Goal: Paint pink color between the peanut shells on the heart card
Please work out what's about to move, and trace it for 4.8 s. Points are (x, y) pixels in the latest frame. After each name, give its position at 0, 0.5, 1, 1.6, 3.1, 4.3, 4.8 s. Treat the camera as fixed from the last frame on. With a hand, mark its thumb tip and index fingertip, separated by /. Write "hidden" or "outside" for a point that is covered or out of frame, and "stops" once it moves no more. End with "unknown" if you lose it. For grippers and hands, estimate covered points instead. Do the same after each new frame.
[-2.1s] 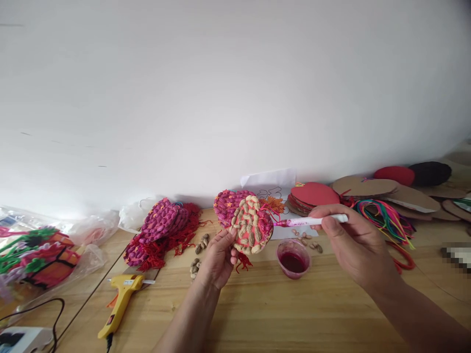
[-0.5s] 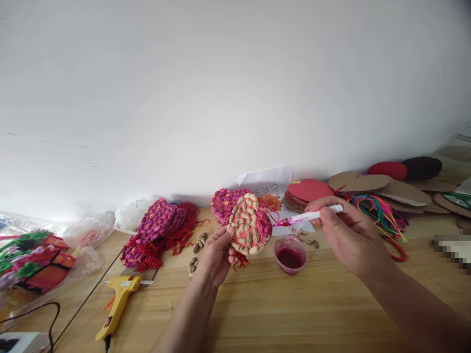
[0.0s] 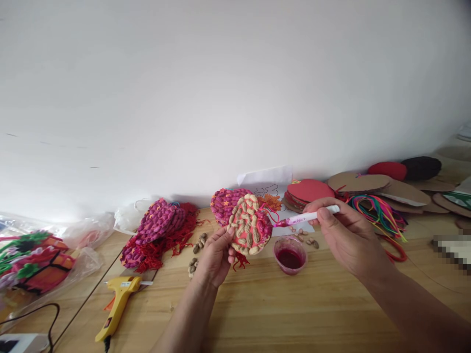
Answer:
right hand: (320, 210)/(312, 210) (321, 212)/(313, 211) (321, 215)/(312, 212) (313, 218)/(306, 218) stops

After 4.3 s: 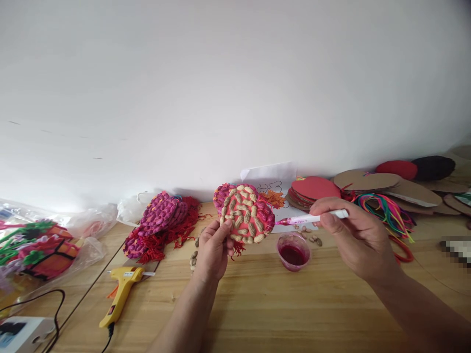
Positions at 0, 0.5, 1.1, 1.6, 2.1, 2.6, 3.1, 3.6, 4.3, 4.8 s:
white paint pen with pink tip: (312, 218) (309, 218) (310, 214) (304, 220) (298, 230) (294, 239) (300, 231) (296, 232) (300, 230) (302, 225)
right hand: (320, 214)/(313, 213) (319, 214)/(311, 214) (317, 211)/(311, 211) (311, 223)/(304, 219) (303, 234)/(296, 231) (298, 239)/(292, 239) (303, 236)/(298, 234) (304, 235)/(298, 232) (305, 233)/(299, 228) (309, 228)/(302, 223)

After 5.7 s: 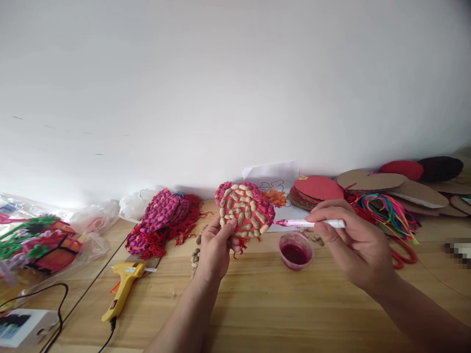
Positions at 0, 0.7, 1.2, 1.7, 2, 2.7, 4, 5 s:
white paint pen with pink tip: (309, 224) (312, 212) (308, 216) (313, 213) (312, 211) (300, 230) (304, 226) (301, 232)
left hand: (238, 220)/(233, 222) (240, 221)/(236, 224) (239, 222)/(235, 225) (239, 222)/(235, 224) (239, 222)/(235, 225) (246, 227)/(239, 228) (246, 227)/(240, 229) (250, 234)/(243, 234)
right hand: (315, 225)/(308, 222) (325, 209)/(318, 207) (321, 210)/(315, 208) (324, 209)/(317, 207) (323, 207)/(317, 204) (305, 235)/(297, 227) (308, 232)/(301, 228) (306, 235)/(299, 234)

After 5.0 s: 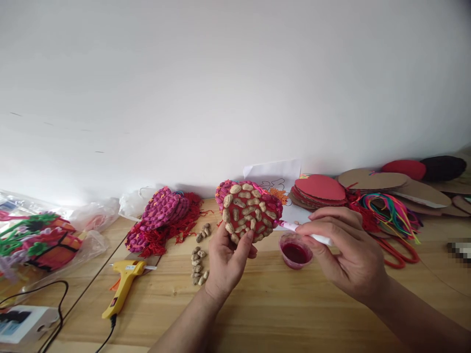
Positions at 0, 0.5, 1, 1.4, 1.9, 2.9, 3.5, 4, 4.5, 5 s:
left hand: (251, 233)/(244, 233) (250, 229)/(243, 230) (248, 226)/(242, 228) (247, 227)/(242, 227) (247, 227)/(241, 227) (244, 223)/(238, 226) (245, 223)/(238, 222) (245, 224)/(239, 223) (246, 224)/(241, 224) (250, 226)/(245, 227)
right hand: (308, 234)/(301, 233) (304, 240)/(298, 239) (303, 242)/(297, 241) (306, 239)/(300, 238) (308, 234)/(302, 233) (312, 232)/(305, 226) (303, 233)/(302, 238) (299, 235)/(299, 240) (304, 231)/(304, 236) (316, 231)/(309, 224)

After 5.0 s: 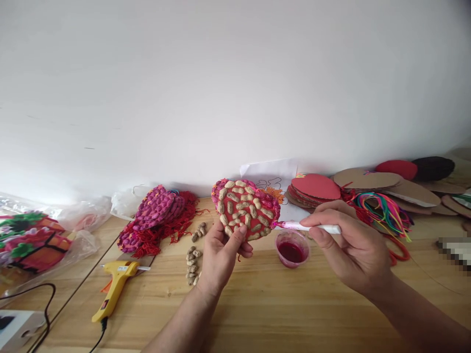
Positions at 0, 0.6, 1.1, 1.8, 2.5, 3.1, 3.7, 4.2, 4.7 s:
white paint pen with pink tip: (307, 227) (304, 230) (302, 236) (302, 234) (302, 233) (309, 222) (313, 216) (310, 221) (306, 225)
right hand: (312, 230)/(306, 224) (308, 234)/(302, 230) (307, 239)/(300, 237) (308, 237)/(302, 235) (307, 237)/(299, 232) (318, 222)/(310, 219) (321, 218)/(313, 215) (315, 227)/(308, 219) (310, 229)/(303, 225)

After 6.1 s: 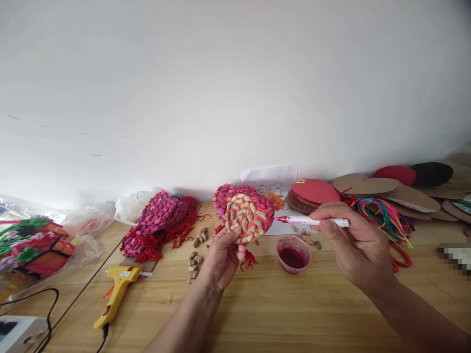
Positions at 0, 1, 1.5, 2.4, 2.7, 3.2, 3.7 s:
white paint pen with pink tip: (311, 221) (305, 230) (312, 218) (309, 221) (307, 223) (311, 219) (304, 228)
right hand: (322, 222)/(314, 218) (316, 231)/(308, 228) (324, 220)/(316, 215) (322, 222)/(314, 216) (322, 222)/(313, 217) (323, 218)/(316, 214) (316, 228)/(308, 225)

